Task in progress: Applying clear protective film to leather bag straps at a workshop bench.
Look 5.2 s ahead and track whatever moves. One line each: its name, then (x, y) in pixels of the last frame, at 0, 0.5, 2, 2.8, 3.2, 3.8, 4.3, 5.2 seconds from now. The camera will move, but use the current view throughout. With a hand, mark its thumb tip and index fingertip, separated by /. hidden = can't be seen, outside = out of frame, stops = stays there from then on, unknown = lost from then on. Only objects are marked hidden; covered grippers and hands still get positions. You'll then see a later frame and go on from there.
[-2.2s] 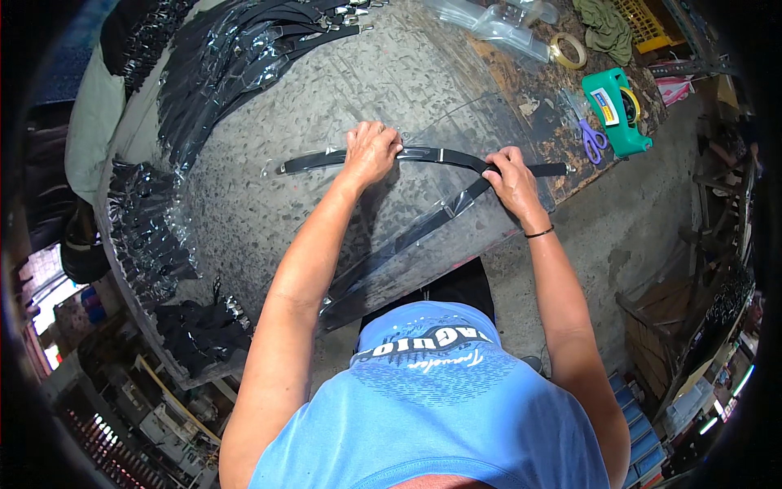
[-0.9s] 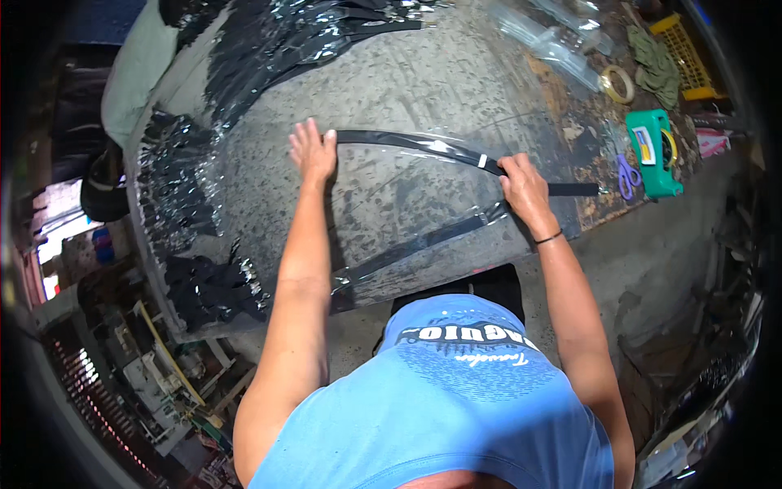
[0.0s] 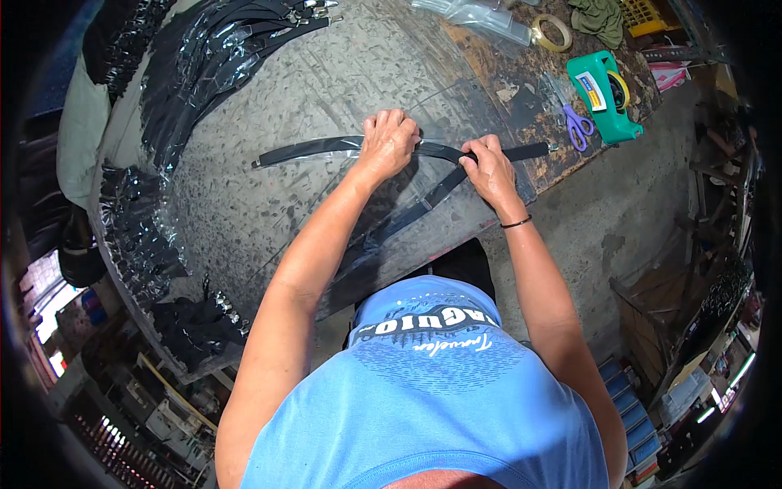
long clear plastic sleeve: (367, 145) (361, 140) (361, 140) (358, 130) stops
left hand: (414, 139)/(412, 132) (402, 165)/(395, 159) (341, 288)/(306, 280) (318, 138)/(286, 131) (347, 140)/(315, 130) (415, 264)/(410, 276) (402, 247)/(401, 257) (409, 220)/(405, 224)
right hand: (465, 159)/(469, 149) (478, 157)/(477, 148) (478, 166)/(480, 144) (502, 182)/(501, 158) (498, 183)/(495, 155) (517, 23)/(519, 16) outside (484, 29)/(485, 27)

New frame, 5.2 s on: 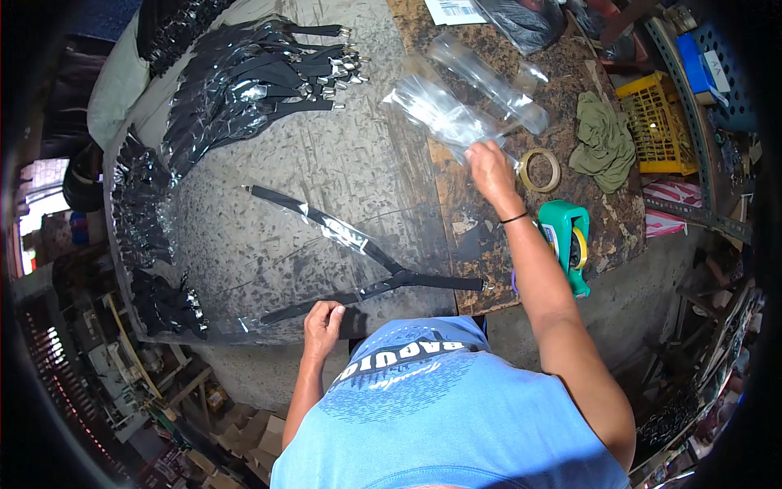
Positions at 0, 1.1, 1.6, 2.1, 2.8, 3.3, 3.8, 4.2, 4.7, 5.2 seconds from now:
short clear plastic sleeve: (470, 142) (452, 383) (443, 428) (474, 457) (449, 438) (460, 454) (476, 459) (480, 460) (497, 471) (516, 475)
left hand: (341, 307)/(338, 307) (468, 383)/(482, 374) (456, 431)/(466, 432) (478, 465)/(484, 461) (437, 438)/(438, 428) (457, 459)/(460, 447) (470, 461)/(474, 450) (470, 453)/(468, 445) (489, 468)/(493, 460) (522, 481)/(521, 475)
right hand: (470, 153)/(474, 150) (470, 376)/(470, 361) (442, 430)/(441, 427) (486, 452)/(488, 441) (456, 442)/(459, 439) (469, 459)/(471, 460) (480, 462)/(485, 460) (492, 473)/(495, 471) (494, 484)/(502, 477) (512, 474)/(513, 470)

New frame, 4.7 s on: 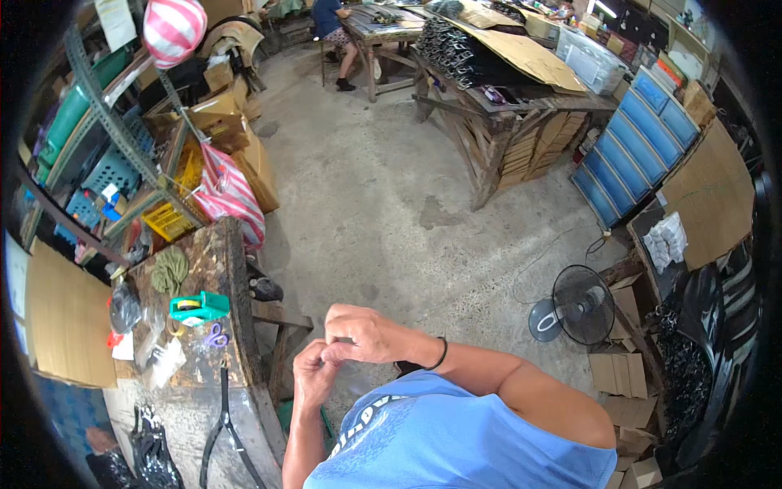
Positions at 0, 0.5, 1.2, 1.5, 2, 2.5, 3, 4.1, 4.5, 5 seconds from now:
short clear plastic sleeve: (328, 350) (362, 308) (327, 183) (302, 154) (283, 99) (265, 85) (243, 89) (309, 124) (342, 170) (453, 187)
left hand: (348, 355)/(343, 350) (358, 298)/(356, 301) (305, 173)/(306, 176) (281, 141)/(283, 145) (276, 100)/(278, 100) (263, 83)/(263, 83) (241, 87)/(241, 88) (323, 119)/(321, 123) (353, 178)/(352, 183) (448, 176)/(451, 188)
right hand: (329, 354)/(333, 341) (368, 313)/(368, 312) (347, 194)/(349, 198) (321, 161)/(324, 164) (296, 103)/(292, 103) (267, 85)/(268, 85) (248, 88)/(249, 90) (289, 123)/(289, 126) (314, 178)/(312, 197) (451, 183)/(460, 195)

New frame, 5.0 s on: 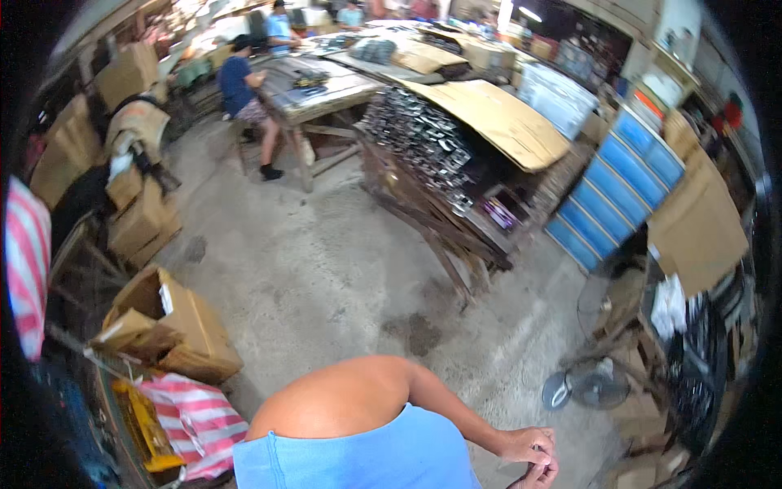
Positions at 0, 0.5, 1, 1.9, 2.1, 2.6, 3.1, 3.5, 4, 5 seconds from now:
short clear plastic sleeve: (545, 465) (531, 430) outside hidden hidden outside outside hidden hidden hidden
left hand: (543, 464)/(541, 463) (539, 418)/(536, 417) outside unknown
right hand: (543, 463)/(545, 457) (535, 431)/(532, 435) outside unknown

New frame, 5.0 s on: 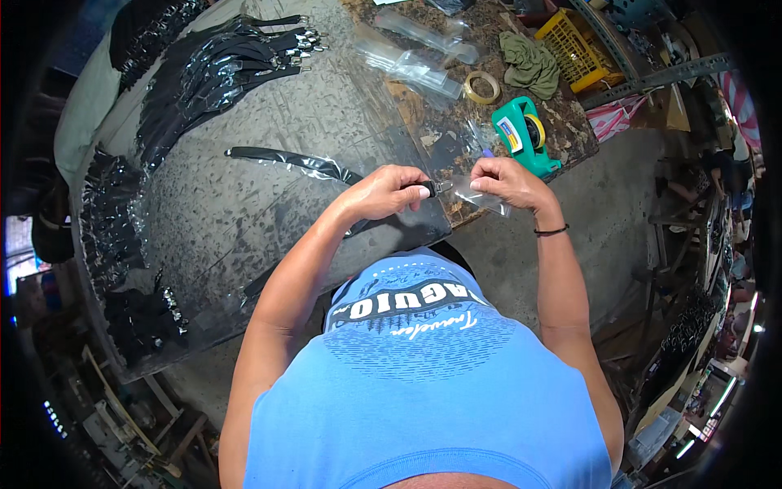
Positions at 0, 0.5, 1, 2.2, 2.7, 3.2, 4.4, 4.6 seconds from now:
black Y-shaped strap with metal clips: (367, 189) (375, 188) (380, 191) (382, 202) (378, 204) (368, 202) (385, 204) (385, 206)
short clear plastic sleeve: (477, 196) (474, 202) (468, 208) (460, 208) (465, 208) (439, 206) stops
long clear plastic sleeve: (258, 284) (258, 284) (258, 284) (258, 284) (258, 284) (258, 284) (275, 262) (274, 261)
left hand: (428, 192)/(428, 193) (436, 200)/(433, 200) (427, 194)/(431, 189) (440, 204)/(436, 211) (417, 200)/(409, 207) (389, 203)/(382, 209) (374, 211)/(366, 207) (372, 209)/(366, 209)
right hand: (472, 186)/(478, 186) (466, 193)/(467, 192) (461, 196)/(461, 198) (452, 202)/(452, 202) (487, 208)/(482, 198) (484, 199)/(486, 192) (416, 202)/(420, 194) (417, 203)/(422, 196)

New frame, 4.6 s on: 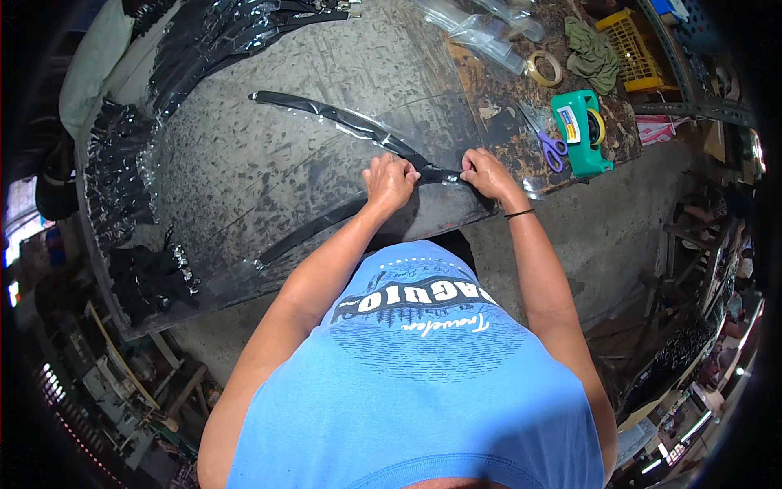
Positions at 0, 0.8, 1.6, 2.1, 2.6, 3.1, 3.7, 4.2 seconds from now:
long clear plastic sleeve: (310, 229) (311, 226) (319, 224) (332, 217) (316, 226) (307, 230) (326, 217) (333, 213)
left hand: (416, 176)/(410, 174) (417, 171)/(411, 171) (414, 175)/(413, 170) (427, 203)/(435, 170) (390, 186)/(385, 169) (393, 176)/(386, 175) (410, 170)/(402, 168) (279, 257)/(255, 250)
right hand: (464, 176)/(470, 169) (445, 167)/(452, 162) (416, 209)/(426, 173) (503, 198)/(526, 177) (475, 196)/(490, 166) (440, 199)/(449, 164) unknown

